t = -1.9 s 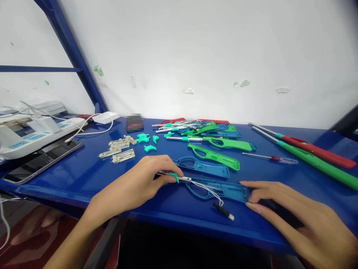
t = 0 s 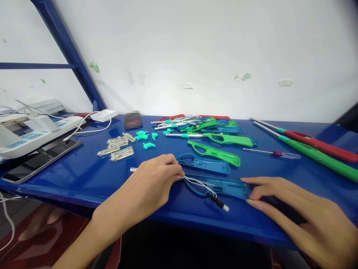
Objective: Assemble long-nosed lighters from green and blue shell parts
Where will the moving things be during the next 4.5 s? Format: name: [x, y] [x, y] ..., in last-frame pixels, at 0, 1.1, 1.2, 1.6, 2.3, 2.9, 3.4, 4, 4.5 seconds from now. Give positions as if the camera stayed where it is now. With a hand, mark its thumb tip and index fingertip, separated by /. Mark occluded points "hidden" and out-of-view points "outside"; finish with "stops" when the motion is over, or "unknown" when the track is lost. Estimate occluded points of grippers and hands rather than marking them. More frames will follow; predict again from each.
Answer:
blue lighter shell half: [218, 186] [210, 184] [207, 184] [206, 184] [208, 184] stops
left hand: [178, 171]/[179, 186] [173, 185]/[182, 184] [173, 186]/[182, 183] [173, 185]/[184, 179] [166, 183]/[184, 178] [161, 186]/[190, 182] [160, 190]/[191, 178] [165, 188]/[193, 177] [160, 188]/[195, 180]
right hand: [256, 203]/[250, 199] [218, 176]/[212, 183] [215, 178]/[212, 186] [211, 174]/[220, 186] [218, 175]/[211, 183] [224, 176]/[208, 183] [227, 176]/[210, 182] [227, 182]/[205, 181] [230, 185]/[202, 185]

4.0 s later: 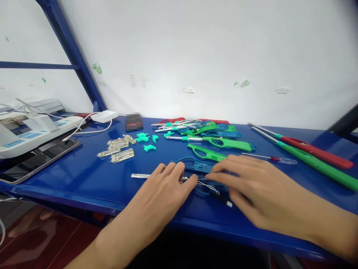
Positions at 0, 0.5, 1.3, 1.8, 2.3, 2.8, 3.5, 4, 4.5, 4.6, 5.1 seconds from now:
left hand: [166, 191]/[193, 180] [161, 191]/[196, 183] [165, 187]/[199, 181] [166, 187]/[198, 181] [169, 184]/[200, 177] [169, 183]/[198, 180] [172, 181]/[198, 177] [171, 181]/[198, 175] [174, 181]/[196, 175] stops
right hand: [228, 186]/[206, 184] [231, 188]/[203, 188] [230, 186]/[203, 184] [228, 196]/[214, 184] [228, 181]/[218, 183] [234, 181]/[217, 187] [236, 184]/[215, 188] [238, 184]/[212, 188] [241, 184]/[211, 186] [241, 184]/[211, 185] [233, 184]/[214, 185]

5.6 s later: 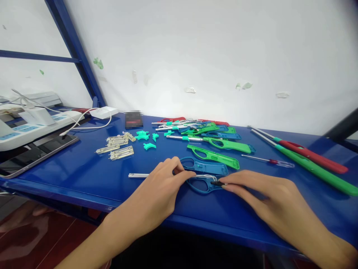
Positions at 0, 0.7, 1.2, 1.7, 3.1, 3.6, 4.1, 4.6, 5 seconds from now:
right hand: [228, 184]/[220, 184] [229, 183]/[223, 185] [225, 183]/[222, 190] [225, 182]/[223, 191] [224, 183]/[215, 188] [233, 185]/[215, 190] [230, 185]/[212, 186] [236, 185]/[205, 183] [233, 184]/[208, 184]

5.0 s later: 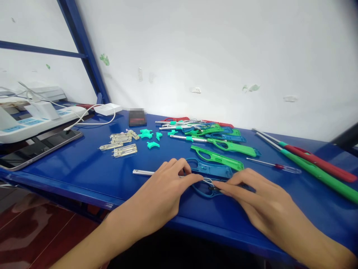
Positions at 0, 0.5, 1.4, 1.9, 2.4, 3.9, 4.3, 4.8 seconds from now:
left hand: [177, 180]/[204, 180] [177, 180]/[194, 182] [183, 181]/[202, 178] [205, 178]/[210, 186] [201, 175]/[205, 184] [185, 190]/[205, 185] [182, 189]/[202, 187] [192, 191]/[207, 185]
right hand: [238, 187]/[212, 186] [225, 187]/[213, 183] [227, 187]/[216, 186] [228, 187]/[216, 188] [227, 187]/[216, 186] [228, 191]/[213, 185] [228, 191]/[212, 185] [234, 197]/[212, 184]

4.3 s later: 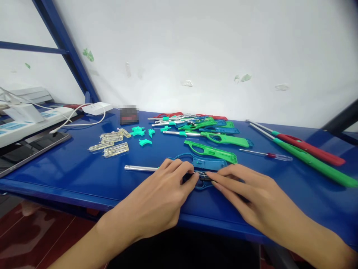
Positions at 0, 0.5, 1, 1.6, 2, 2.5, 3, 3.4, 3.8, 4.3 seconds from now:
left hand: [174, 185]/[195, 181] [184, 186]/[200, 179] [206, 178]/[209, 181] [194, 175]/[207, 183] [192, 175]/[205, 183] [193, 177]/[204, 185] stops
right hand: [220, 184]/[205, 179] [226, 189]/[205, 177] [221, 183]/[204, 178] [222, 180]/[212, 181] [222, 182]/[214, 188] [221, 182]/[212, 188] [219, 183]/[211, 184] [220, 185]/[211, 182] [220, 184]/[213, 187] [220, 183]/[214, 192]

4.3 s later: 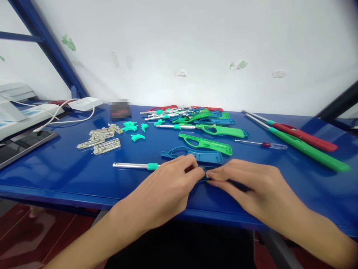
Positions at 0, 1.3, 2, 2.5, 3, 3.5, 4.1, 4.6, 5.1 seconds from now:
left hand: [186, 172]/[201, 179] [191, 174]/[203, 182] [195, 174]/[200, 185] [193, 173]/[199, 188] [193, 183]/[201, 193] [187, 181]/[198, 167] [189, 183]/[197, 177] [192, 183]/[193, 177] [125, 140]/[130, 136]
right hand: [215, 175]/[209, 184] [216, 175]/[207, 180] [220, 179]/[204, 184] [220, 178]/[209, 182] [220, 179]/[208, 186] [220, 184]/[207, 183] [210, 186]/[196, 173] [210, 187]/[195, 172] [214, 189]/[203, 178]

